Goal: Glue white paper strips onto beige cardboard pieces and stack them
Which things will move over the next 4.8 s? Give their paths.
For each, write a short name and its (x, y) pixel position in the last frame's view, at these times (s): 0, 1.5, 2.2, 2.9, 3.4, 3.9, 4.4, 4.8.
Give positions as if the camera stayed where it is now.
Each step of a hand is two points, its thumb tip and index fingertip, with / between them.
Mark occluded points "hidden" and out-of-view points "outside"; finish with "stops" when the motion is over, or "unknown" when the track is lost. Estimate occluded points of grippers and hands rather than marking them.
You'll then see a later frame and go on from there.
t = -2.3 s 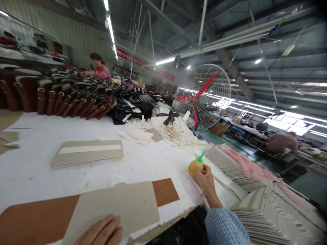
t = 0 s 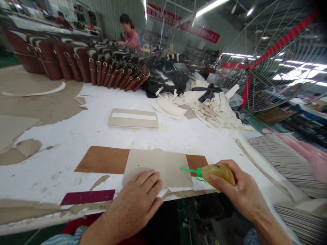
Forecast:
yellow glue bottle with green nozzle: (216, 174) (209, 169) (211, 168) (212, 173) (215, 173) (211, 174) (209, 171) (215, 171)
right hand: (210, 173)/(215, 172) (204, 168)/(210, 170) (206, 166)/(211, 158) (211, 167)/(208, 160) (213, 167)/(210, 162) (211, 167)/(208, 163) (208, 165)/(206, 161) (212, 165)/(210, 161)

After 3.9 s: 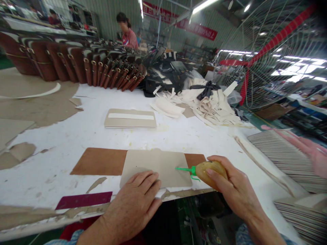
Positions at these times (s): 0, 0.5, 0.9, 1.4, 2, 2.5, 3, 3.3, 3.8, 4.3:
yellow glue bottle with green nozzle: (209, 173) (207, 170) (213, 170) (208, 168) (208, 166) (211, 172) (214, 169) (215, 173) (210, 170) (177, 169)
left hand: (161, 199)/(162, 184) (161, 198)/(162, 184) (162, 198)/(162, 184) (162, 198)/(163, 184) (161, 198)/(162, 184) (162, 198)/(163, 184) (161, 198)/(163, 184) (161, 198)/(162, 184) (162, 200)/(162, 185) (128, 189)/(133, 181)
right hand: (209, 166)/(206, 162) (207, 164)/(204, 160) (210, 164)/(209, 160) (206, 161)/(203, 159) (207, 161)/(204, 158) (209, 165)/(206, 163) (213, 163)/(212, 160) (213, 166)/(212, 165) (211, 163)/(208, 161) (175, 162)/(174, 159)

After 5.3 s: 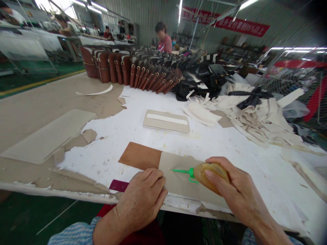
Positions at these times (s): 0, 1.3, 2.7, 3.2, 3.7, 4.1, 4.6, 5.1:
yellow glue bottle with green nozzle: (209, 176) (211, 179) (295, 175) (302, 174) stops
beige cardboard piece: (185, 176) (185, 177) hidden hidden (192, 175) stops
white paper strip: hidden hidden hidden hidden (204, 111) (222, 141) (192, 190) (190, 175)
right hand: (207, 169)/(204, 167) (208, 172)/(206, 170) (291, 172)/(299, 175) (243, 146)/(241, 148) (211, 121)/(212, 121) (241, 158)/(238, 163) (226, 195)/(219, 199) (221, 178)/(220, 183)

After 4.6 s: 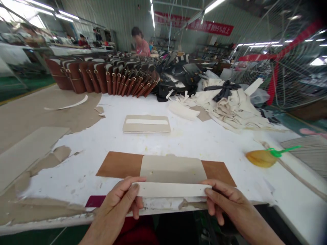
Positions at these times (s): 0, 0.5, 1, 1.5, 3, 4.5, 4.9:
white paper strip: (172, 190) (172, 175) (170, 173) (171, 173) (169, 172) (176, 176) (176, 176)
left hand: (139, 183)/(143, 181) (147, 174)/(142, 179) (146, 171)/(139, 181) (147, 169)/(141, 180) (146, 170)/(140, 178) (146, 180)/(145, 190) (145, 172)/(143, 183)
right hand: (202, 188)/(200, 192) (201, 172)/(202, 176) (199, 170)/(202, 173) (200, 170)/(203, 174) (200, 171)/(204, 179) (200, 176)/(208, 183) (201, 175)/(207, 183)

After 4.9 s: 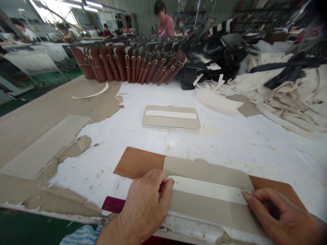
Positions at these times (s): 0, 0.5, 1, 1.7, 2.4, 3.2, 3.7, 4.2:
beige cardboard piece: (208, 193) (208, 193) (208, 193) (207, 189) (203, 187) (207, 193) (209, 199) (225, 197)
white paper strip: (207, 189) (208, 188) (208, 188) (205, 186) (201, 185) (203, 187) (207, 191) (223, 189)
left hand: (167, 178)/(164, 192) (167, 177)/(163, 191) (166, 176)/(163, 188) (164, 195)/(177, 182) (181, 206)/(178, 188) (158, 200)/(162, 177) (159, 187)/(155, 160) (163, 190)/(160, 167)
right hand: (244, 193)/(251, 205) (244, 195)/(251, 204) (245, 194)/(252, 204) (245, 196)/(237, 191) (264, 228)/(234, 192) (259, 214)/(250, 193) (254, 199)/(260, 187) (283, 203)/(267, 167)

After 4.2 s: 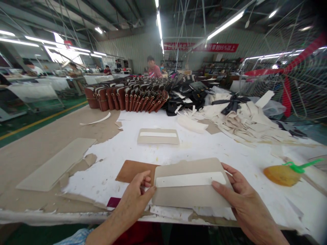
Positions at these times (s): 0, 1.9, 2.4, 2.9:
beige cardboard piece: (191, 183) (157, 136) stops
white paper strip: (191, 180) (158, 134) stops
beige cardboard piece: (59, 163) (61, 161) (49, 150) (108, 151)
left hand: (154, 187)/(152, 173) (68, 170)/(63, 163) (52, 162)/(47, 158) (100, 153)/(109, 150)

